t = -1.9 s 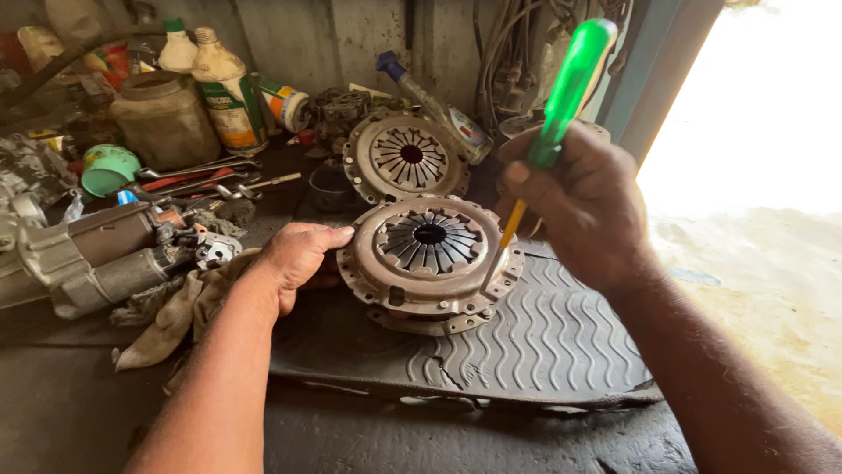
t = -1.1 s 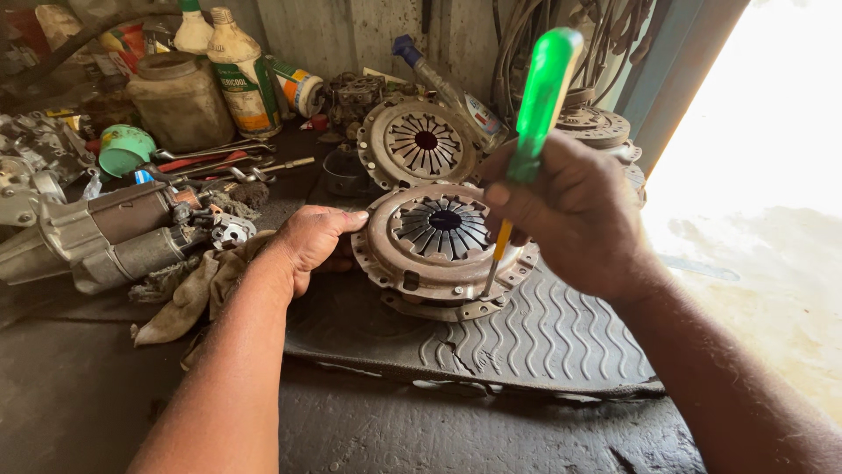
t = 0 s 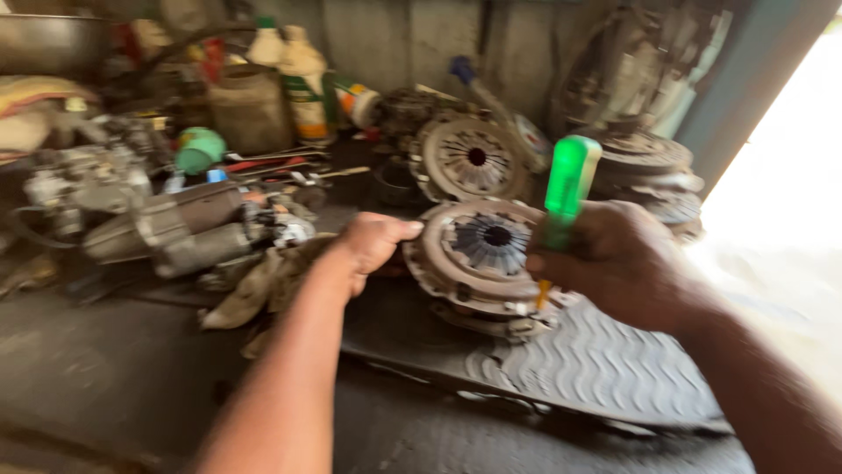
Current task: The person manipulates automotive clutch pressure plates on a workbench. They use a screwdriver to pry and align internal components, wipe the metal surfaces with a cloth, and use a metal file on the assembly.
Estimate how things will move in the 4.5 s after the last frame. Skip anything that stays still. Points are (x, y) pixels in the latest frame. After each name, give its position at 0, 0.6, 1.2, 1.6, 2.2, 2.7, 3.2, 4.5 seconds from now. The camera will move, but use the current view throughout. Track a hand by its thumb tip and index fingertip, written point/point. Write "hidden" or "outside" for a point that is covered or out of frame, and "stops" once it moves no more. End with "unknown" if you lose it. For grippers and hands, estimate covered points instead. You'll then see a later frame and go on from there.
green-handled screwdriver: (558, 224) (509, 167) (448, 182) (436, 207) (457, 128) (450, 121) (436, 142) (444, 148)
clutch pressure plate: (489, 254) (495, 261) (494, 278) (494, 276) (500, 261) (500, 256) (495, 260) (493, 260)
right hand: (530, 265)/(531, 255) (468, 191)/(469, 186) (426, 212)/(436, 207) (414, 243)/(435, 237) (430, 157)/(435, 159) (424, 133)/(428, 132) (412, 160)/(422, 162) (421, 164)/(425, 169)

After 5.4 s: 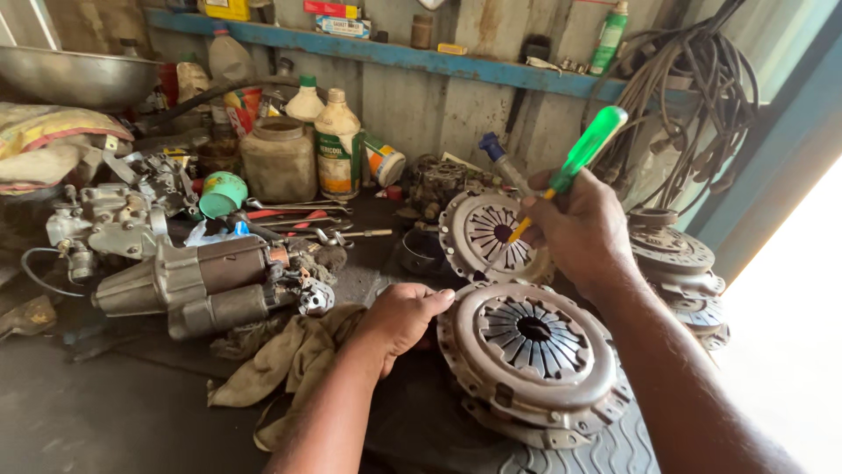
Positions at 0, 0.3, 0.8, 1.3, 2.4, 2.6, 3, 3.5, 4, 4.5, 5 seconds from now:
green-handled screwdriver: (560, 182) (548, 188) (547, 198) (529, 205) (527, 205) (526, 206) (521, 207) (517, 210) (516, 208) (510, 223) (509, 227)
left hand: (449, 297)/(442, 315) (452, 296)/(451, 305) (456, 287)/(453, 292) (479, 267)/(488, 286) (484, 258)/(489, 282) (485, 260)/(483, 281) (480, 258)/(485, 279) (478, 261)/(484, 280) (479, 276)/(489, 289) stops
right hand: (526, 199)/(533, 188) (522, 209)/(528, 193) (523, 215)/(530, 201) (508, 223)/(522, 208) (504, 230)/(514, 211) (504, 231)/(513, 204) (499, 234)/(508, 213) (495, 236)/(504, 207) (494, 239)/(503, 218) (492, 242)/(502, 221) (494, 248)/(503, 233)

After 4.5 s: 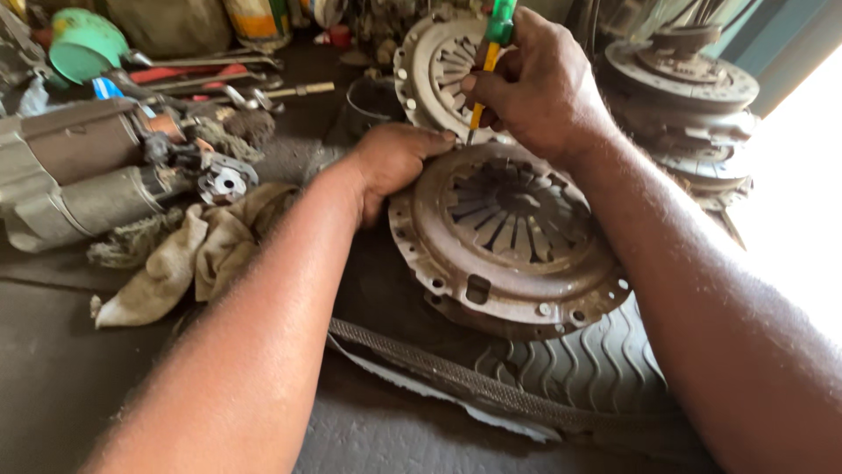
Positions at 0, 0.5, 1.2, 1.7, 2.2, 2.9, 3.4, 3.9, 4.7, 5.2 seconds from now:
green-handled screwdriver: (493, 46) (492, 52) (490, 51) (493, 35) (495, 38) outside outside (625, 34) (613, 73) (614, 81)
right hand: (467, 81)/(482, 45) (470, 91)/(483, 65) (468, 90)/(478, 51) (470, 100)/(489, 66) (469, 94)/(473, 57) outside (609, 35)/outside (592, 81)/(608, 41) (581, 122)/(595, 85) (584, 137)/(568, 127)

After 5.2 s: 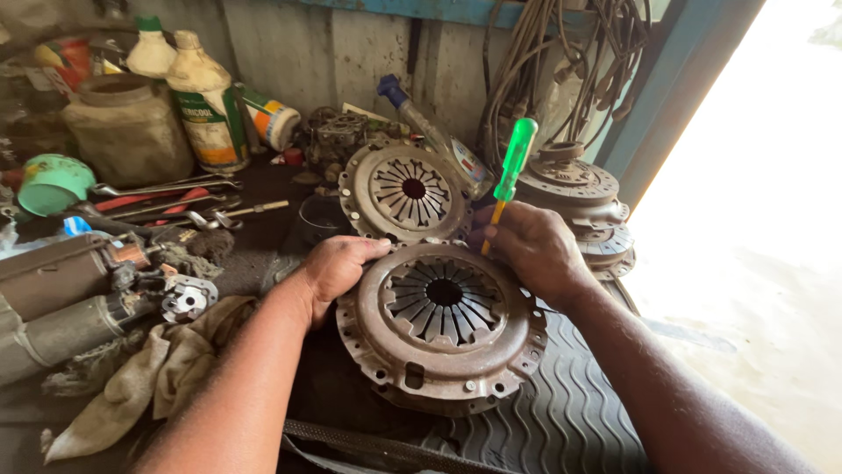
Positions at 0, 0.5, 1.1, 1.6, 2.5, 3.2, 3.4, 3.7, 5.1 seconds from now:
flat metal file blade: hidden hidden hidden hidden (684, 341) (684, 341) (684, 341) (684, 341) (652, 375)
left hand: (387, 243)/(398, 257) (384, 242)/(397, 256) (384, 243)/(395, 255) (367, 244)/(368, 252) (337, 278)/(357, 278) (339, 280)/(347, 273) stops
right hand: (488, 232)/(478, 224) (491, 237)/(476, 223) (485, 238)/(476, 226) (485, 234)/(475, 224) (564, 274)/(555, 258) (561, 274)/(555, 261) (548, 284)/(547, 268) (547, 288)/(545, 277) (584, 328)/(594, 322)

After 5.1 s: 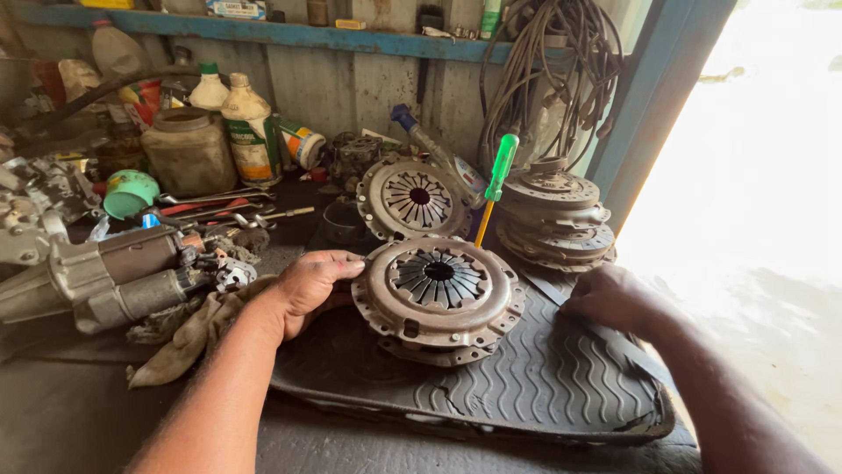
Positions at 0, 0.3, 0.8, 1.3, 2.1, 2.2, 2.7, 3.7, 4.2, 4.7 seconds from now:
flat metal file blade: (616, 342) (614, 342) (652, 292) (450, 242) (425, 250) (428, 250) (415, 269) (436, 274) stops
left hand: (359, 269)/(367, 268) (359, 267)/(368, 270) (340, 226)/(346, 236) (387, 275)/(393, 274) (348, 271)/(346, 266) (358, 271)/(354, 268) (357, 300)/(351, 291) (373, 320)/(363, 307) (381, 321)/(368, 306) (375, 324)/(366, 319)
right hand: (562, 309)/(573, 307) (565, 315)/(580, 310) (644, 251)/(635, 244) (498, 216)/(496, 214) (502, 243)/(499, 229) (496, 237)/(497, 223) (487, 239)/(489, 221) (489, 238)/(485, 225) (487, 239)/(484, 231) (485, 238)/(484, 232)

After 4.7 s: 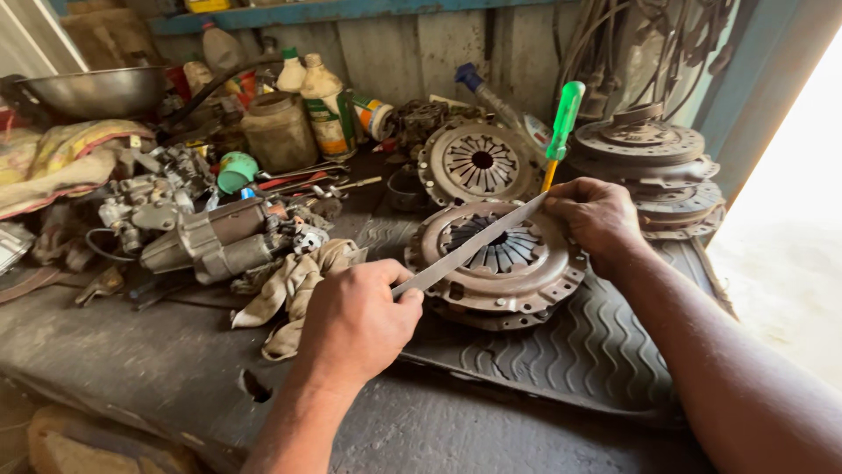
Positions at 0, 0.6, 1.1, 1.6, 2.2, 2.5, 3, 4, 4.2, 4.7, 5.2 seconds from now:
green-handled screwdriver: (556, 147) (556, 147) (556, 147) (556, 147) (556, 147) (564, 143) (561, 145) (483, 100) (476, 108) (453, 132) (446, 128)
flat metal file blade: (474, 245) (476, 240) (475, 242) (477, 232) (457, 148) (457, 116) (454, 142) (415, 134) (400, 122) (391, 113) (474, 185)
left hand: (418, 288)/(411, 284) (428, 288)/(415, 283) (432, 288)/(420, 282) (418, 266)/(417, 267) (391, 191)/(388, 187) (387, 184)/(388, 186) (390, 198)/(390, 196) (373, 196)/(371, 200) (362, 187)/(362, 192) (354, 183)/(355, 191) (399, 210)/(400, 201)
right hand: (547, 205)/(547, 199) (548, 203)/(547, 197) (549, 202)/(547, 197) (559, 201)/(555, 197) (612, 175)/(598, 166) (567, 180)/(565, 171) (554, 181)/(548, 172) (484, 138)/(490, 127) (477, 142)/(485, 135) (458, 167)/(470, 158) (607, 177)/(582, 170)

